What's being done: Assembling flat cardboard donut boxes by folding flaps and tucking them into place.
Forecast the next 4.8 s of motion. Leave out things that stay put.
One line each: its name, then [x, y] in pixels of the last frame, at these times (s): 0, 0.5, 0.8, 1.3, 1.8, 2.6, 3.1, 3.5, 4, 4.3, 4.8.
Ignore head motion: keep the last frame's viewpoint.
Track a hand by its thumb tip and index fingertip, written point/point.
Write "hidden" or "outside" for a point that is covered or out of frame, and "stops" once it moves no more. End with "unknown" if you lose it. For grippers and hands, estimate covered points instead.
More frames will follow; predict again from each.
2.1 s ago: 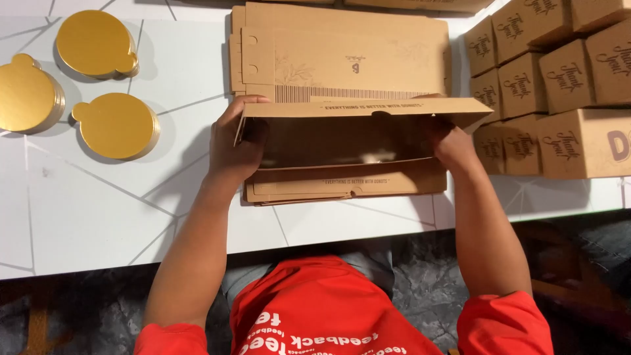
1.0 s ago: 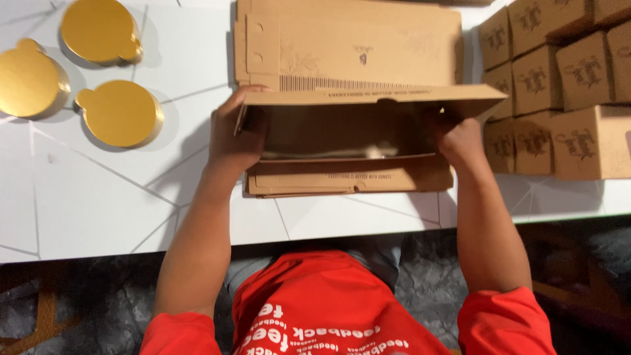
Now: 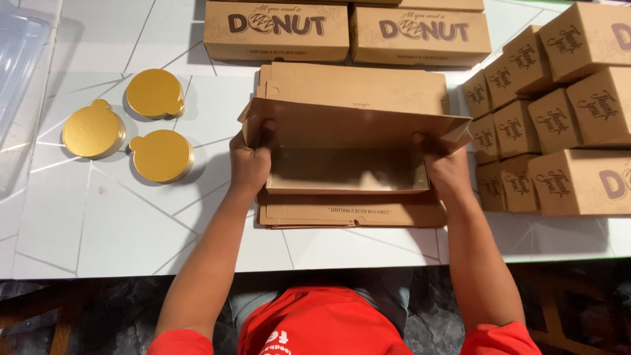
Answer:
brown cardboard donut box: [349, 148] [348, 150] [349, 148] [366, 144] [354, 152] [316, 148] [311, 167] [317, 153] [325, 153] [327, 161] [349, 161]
left hand: [269, 133]/[276, 132] [273, 128]/[276, 126] [277, 127]/[274, 125] [391, 269]/[377, 213] [320, 225]/[319, 226] [313, 234]/[320, 240] [351, 225]/[336, 233] [341, 193]/[343, 200] [380, 215]/[359, 201] [315, 182]/[306, 180] [260, 130]/[284, 103]
right hand: [417, 131]/[416, 125] [414, 137]/[418, 127] [413, 135]/[417, 125] [434, 188]/[450, 177] [351, 246]/[367, 205] [350, 239]/[365, 201] [400, 197]/[396, 182] [400, 198]/[397, 189] [405, 192]/[403, 186] [420, 184]/[418, 177] [406, 171]/[443, 143]

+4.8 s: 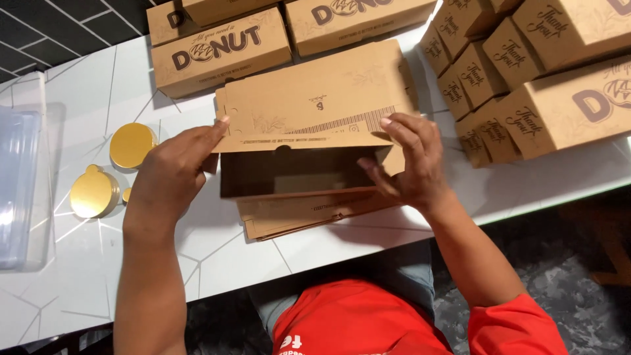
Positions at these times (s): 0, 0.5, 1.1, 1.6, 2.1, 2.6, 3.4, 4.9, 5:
brown cardboard donut box: [301, 164] [298, 174] [312, 166] [313, 162] [313, 164] [309, 170] [315, 161] [310, 172] [311, 173]
left hand: [214, 157]/[224, 127] [209, 177]/[238, 141] [233, 200]/[238, 179] [236, 166]/[248, 162] [240, 174]/[252, 167] [242, 182]/[250, 170] [192, 183]/[211, 154] [264, 177]/[266, 151] [302, 168]/[302, 145]
right hand: [362, 157]/[383, 120] [405, 130]/[372, 138] [422, 113]/[390, 133] [388, 156]/[387, 142] [283, 163]/[285, 158] [365, 140]/[361, 135] [403, 127]/[404, 103] [385, 152]/[404, 117] [386, 151]/[404, 121]

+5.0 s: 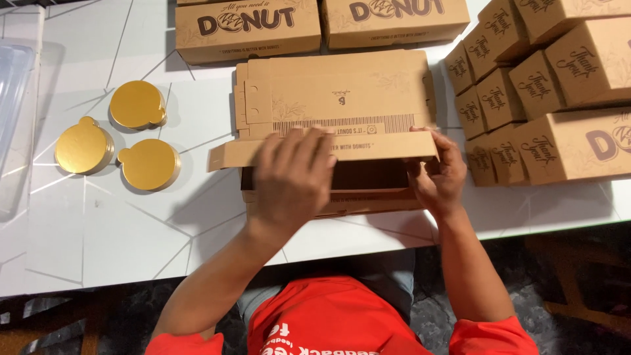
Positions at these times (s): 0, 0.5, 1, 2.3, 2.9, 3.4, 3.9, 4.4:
brown cardboard donut box: [330, 165] [324, 167] [321, 172] [317, 165] [311, 162] [304, 160] stops
left hand: [328, 158]/[333, 135] [417, 152]/[432, 140] [420, 159]/[423, 151] [406, 199]/[393, 180] [395, 180]/[392, 186] [392, 182]/[388, 186] stops
right hand: [405, 156]/[428, 130] [410, 155]/[420, 149] [404, 164]/[414, 155] [420, 154]/[416, 149] [410, 169]/[413, 158] [407, 173]/[406, 163] [406, 172]/[406, 166] [402, 170]/[409, 168]

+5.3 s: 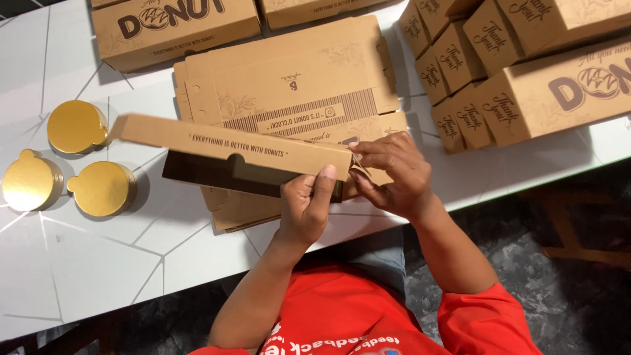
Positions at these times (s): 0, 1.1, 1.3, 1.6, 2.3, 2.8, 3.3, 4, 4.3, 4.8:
brown cardboard donut box: [248, 160] [243, 162] [242, 154] [243, 147] [242, 140] [240, 139] [247, 142] [270, 157] [287, 154] [289, 154]
left hand: [328, 170]/[327, 204] [326, 168]/[323, 197] [325, 157]/[328, 188] [325, 146]/[327, 183] [331, 142]/[338, 147] [330, 137]/[343, 151] [335, 141]/[343, 148] [333, 142]/[337, 140] [302, 185]/[303, 174] [199, 182]/[160, 181]
right hand: [349, 166]/[359, 166] [345, 162]/[351, 161] [353, 156]/[354, 154] [352, 147]/[353, 143] [347, 145]/[351, 141] [350, 142]/[347, 139] [351, 145]/[348, 139] [363, 126]/[369, 128] [385, 121]/[387, 125] [390, 127]/[397, 108]

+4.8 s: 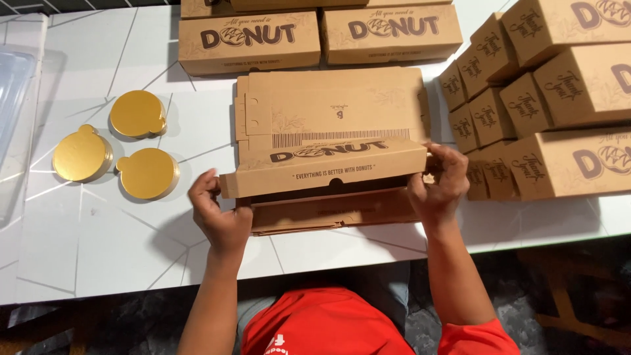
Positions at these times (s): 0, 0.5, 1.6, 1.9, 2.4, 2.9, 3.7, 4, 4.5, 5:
brown cardboard donut box: [330, 173] [328, 166] [331, 163] [331, 161] [331, 161] [333, 160] stops
left hand: [241, 183]/[211, 175] [240, 174]/[232, 171] [243, 209]/[238, 186] [248, 193]/[239, 181] [238, 180]/[236, 178] [237, 182]/[237, 176] [282, 191]/[272, 165] [273, 187]/[266, 161] [278, 186]/[271, 158] [278, 188]/[258, 146]
right hand: [424, 165]/[435, 150] [421, 164]/[421, 163] [241, 212]/[265, 211] [245, 203]/[258, 209] [262, 195]/[267, 196] [264, 198]/[261, 200] [301, 193]/[312, 192] [345, 156]/[359, 164] [298, 185]/[301, 180] [288, 199]/[288, 186]

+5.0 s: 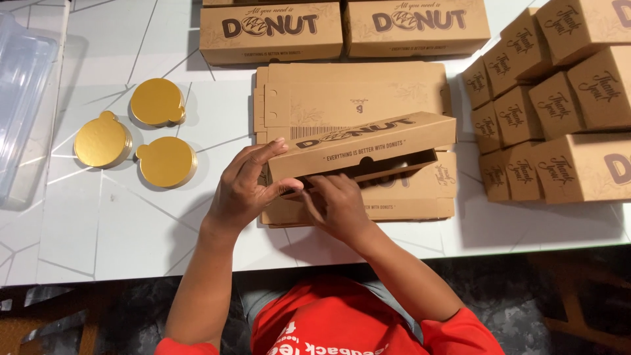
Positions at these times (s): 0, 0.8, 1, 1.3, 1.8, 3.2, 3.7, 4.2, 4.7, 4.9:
left hand: [299, 182]/[282, 139] [281, 193]/[268, 158] [271, 180]/[268, 165] [269, 183]/[270, 173] [268, 183]/[271, 177] [265, 174]/[267, 172] [260, 179]/[265, 154] [278, 193]/[272, 155] [280, 184]/[266, 156] [282, 184]/[267, 155]
right hand: [306, 194]/[307, 180] [275, 200]/[293, 194] [283, 194]/[288, 190] [284, 185]/[284, 186] [288, 189]/[286, 189] [300, 189]/[290, 186] [307, 194]/[299, 188] [305, 191]/[310, 195] [306, 197]/[301, 196] [306, 196]/[299, 195]

